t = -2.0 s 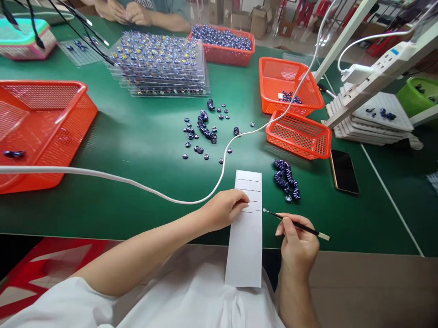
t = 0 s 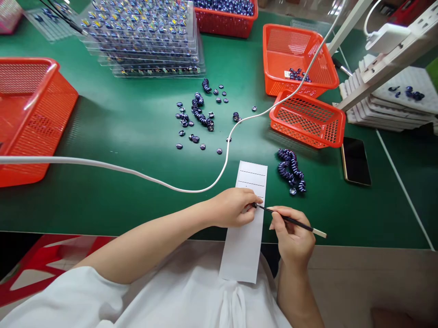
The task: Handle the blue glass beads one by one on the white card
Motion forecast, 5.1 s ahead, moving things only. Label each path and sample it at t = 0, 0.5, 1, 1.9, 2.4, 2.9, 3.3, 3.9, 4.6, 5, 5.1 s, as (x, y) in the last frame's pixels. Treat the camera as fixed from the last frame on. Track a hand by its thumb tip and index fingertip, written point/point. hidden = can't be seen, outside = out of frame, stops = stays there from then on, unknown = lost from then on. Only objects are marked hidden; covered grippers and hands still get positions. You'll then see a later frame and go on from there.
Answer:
black tweezers with a pale end: (291, 220) (290, 219) (290, 222) (291, 222) (291, 220) (311, 230) (339, 236) (338, 235) (292, 215) stops
blue glass bead: (254, 205) (254, 206) (254, 202) (255, 201) (254, 201) (236, 174) (205, 141) stops
blue glass bead: (293, 191) (293, 191) (293, 191) (293, 191) (293, 191) (293, 191) (293, 191) (291, 195) (246, 206) stops
left hand: (250, 210)/(262, 205) (250, 211)/(263, 207) (254, 211)/(259, 204) (250, 208)/(259, 203) (250, 207)/(259, 202) (232, 180)/(239, 168) (261, 194)/(271, 182) (286, 198)/(285, 199) (244, 207)/(252, 204) stops
right hand: (276, 214)/(277, 212) (274, 214)/(276, 213) (274, 218)/(275, 215) (275, 216)/(275, 211) (274, 215)/(274, 211) (292, 221)/(294, 217) (328, 223)/(330, 224) (325, 223)/(326, 222) (274, 209)/(274, 208) stops

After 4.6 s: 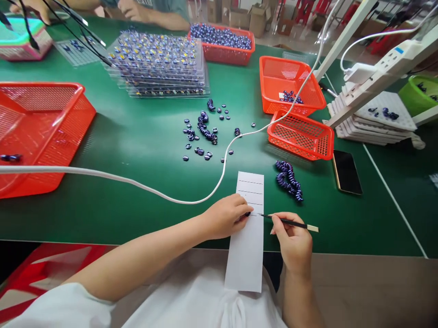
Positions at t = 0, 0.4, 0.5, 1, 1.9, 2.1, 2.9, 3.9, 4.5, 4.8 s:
left hand: (246, 215)/(253, 213) (248, 216)/(253, 213) (248, 216)/(253, 213) (248, 216)/(253, 213) (247, 221)/(253, 218) (247, 221)/(253, 219) (247, 222)/(253, 219) (250, 224)/(254, 222) stops

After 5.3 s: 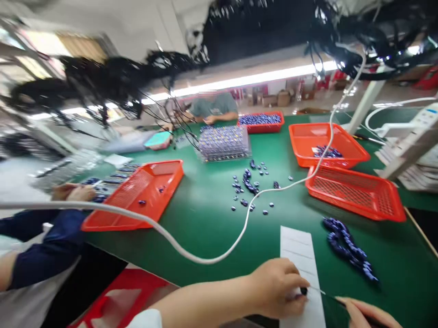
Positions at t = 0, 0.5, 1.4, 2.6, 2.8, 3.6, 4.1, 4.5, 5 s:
black tweezers with a pale end: (365, 311) (372, 309) (368, 312) (363, 311) (363, 310) (358, 323) (358, 314) stops
blue glass bead: (303, 291) (303, 270) (306, 277) (307, 278) (306, 278) (304, 272) stops
left hand: (302, 300)/(304, 287) (304, 282)/(316, 272) (308, 282)/(316, 276) (307, 282)/(315, 276) (307, 281)/(314, 276) (304, 277)/(312, 272) (304, 279)/(312, 273) stops

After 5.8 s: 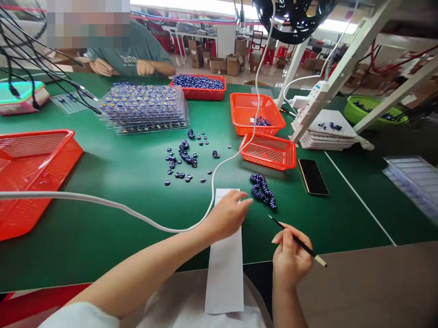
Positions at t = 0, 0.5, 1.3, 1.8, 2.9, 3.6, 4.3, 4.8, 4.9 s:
black tweezers with a pale end: (298, 241) (300, 242) (297, 239) (287, 233) (262, 231) (271, 231) (269, 230) (266, 231) (266, 232)
short curved stack of blue beads: (257, 192) (255, 195) (250, 199) (249, 204) stops
left hand: (242, 207)/(251, 200) (257, 213)/(257, 214) (256, 220)/(256, 220) (229, 220)/(234, 217) (224, 237)/(231, 235) (227, 221)/(230, 218) (234, 225)/(238, 217) stops
right hand: (287, 231)/(288, 231) (291, 233)/(291, 233) (288, 230)/(287, 231) (274, 228)/(276, 227) (248, 228)/(252, 230) (259, 226)/(262, 225) (258, 225)/(261, 225) (253, 225)/(256, 226) (252, 225)/(255, 225)

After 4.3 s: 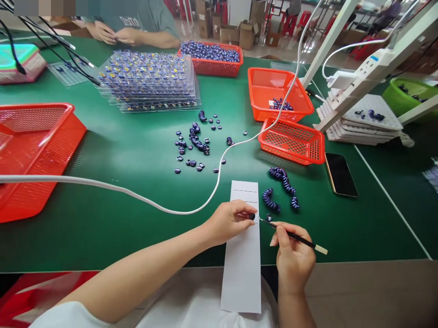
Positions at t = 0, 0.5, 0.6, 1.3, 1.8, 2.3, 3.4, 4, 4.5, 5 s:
black tweezers with a pale end: (294, 235) (290, 235) (290, 236) (287, 234) (283, 242) (281, 251) (284, 238) (313, 241) (320, 244) (306, 237)
blue glass bead: (252, 216) (252, 218) (252, 218) (252, 219) (251, 218) (250, 216) (251, 219) (216, 186) (189, 162) (189, 162)
blue glass bead: (269, 218) (269, 218) (269, 218) (269, 218) (269, 218) (269, 218) (269, 218) (269, 218) (270, 219) (244, 218)
left hand: (252, 223)/(256, 214) (251, 222)/(256, 217) (251, 222)/(256, 217) (252, 223)/(257, 218) (252, 222)/(256, 216) (250, 220)/(255, 215) (250, 222)/(256, 216) (215, 185)/(221, 172) (270, 222)/(268, 221) (243, 219)/(250, 218)
right hand: (281, 228)/(283, 227) (275, 227)/(277, 227) (274, 227)/(276, 226) (271, 226)/(272, 226) (268, 235)/(267, 231) (267, 240)/(262, 236) (269, 230)/(269, 226) (298, 230)/(298, 228) (309, 232)/(308, 231) (290, 229)/(291, 226)

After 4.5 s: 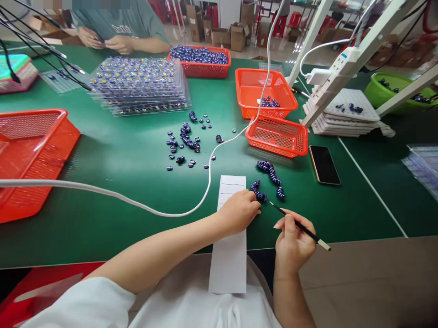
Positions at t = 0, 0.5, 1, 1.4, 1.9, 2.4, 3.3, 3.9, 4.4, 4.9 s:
black tweezers with a pale end: (300, 226) (288, 221) (263, 219) (265, 219) (264, 219) (265, 219) (262, 220) (285, 222) (284, 222) (276, 222)
blue glass bead: (259, 209) (232, 208) hidden hidden hidden hidden hidden (235, 210) (242, 207) (242, 208)
left hand: (258, 211)/(257, 210) (231, 209)/(237, 207) (222, 222)/(231, 220) (223, 222)/(231, 221) (223, 222)/(230, 221) (224, 222)/(232, 220) (223, 222)/(232, 220) (237, 215)/(240, 210) (246, 211)/(246, 209) (240, 213)/(246, 201)
right hand: (290, 215)/(291, 216) (274, 214)/(276, 213) (249, 216)/(252, 217) (251, 215)/(254, 216) (250, 215)/(253, 216) (252, 216)/(255, 216) (249, 217)/(252, 218) (273, 215)/(275, 217) (273, 215)/(276, 217) (264, 217)/(266, 216)

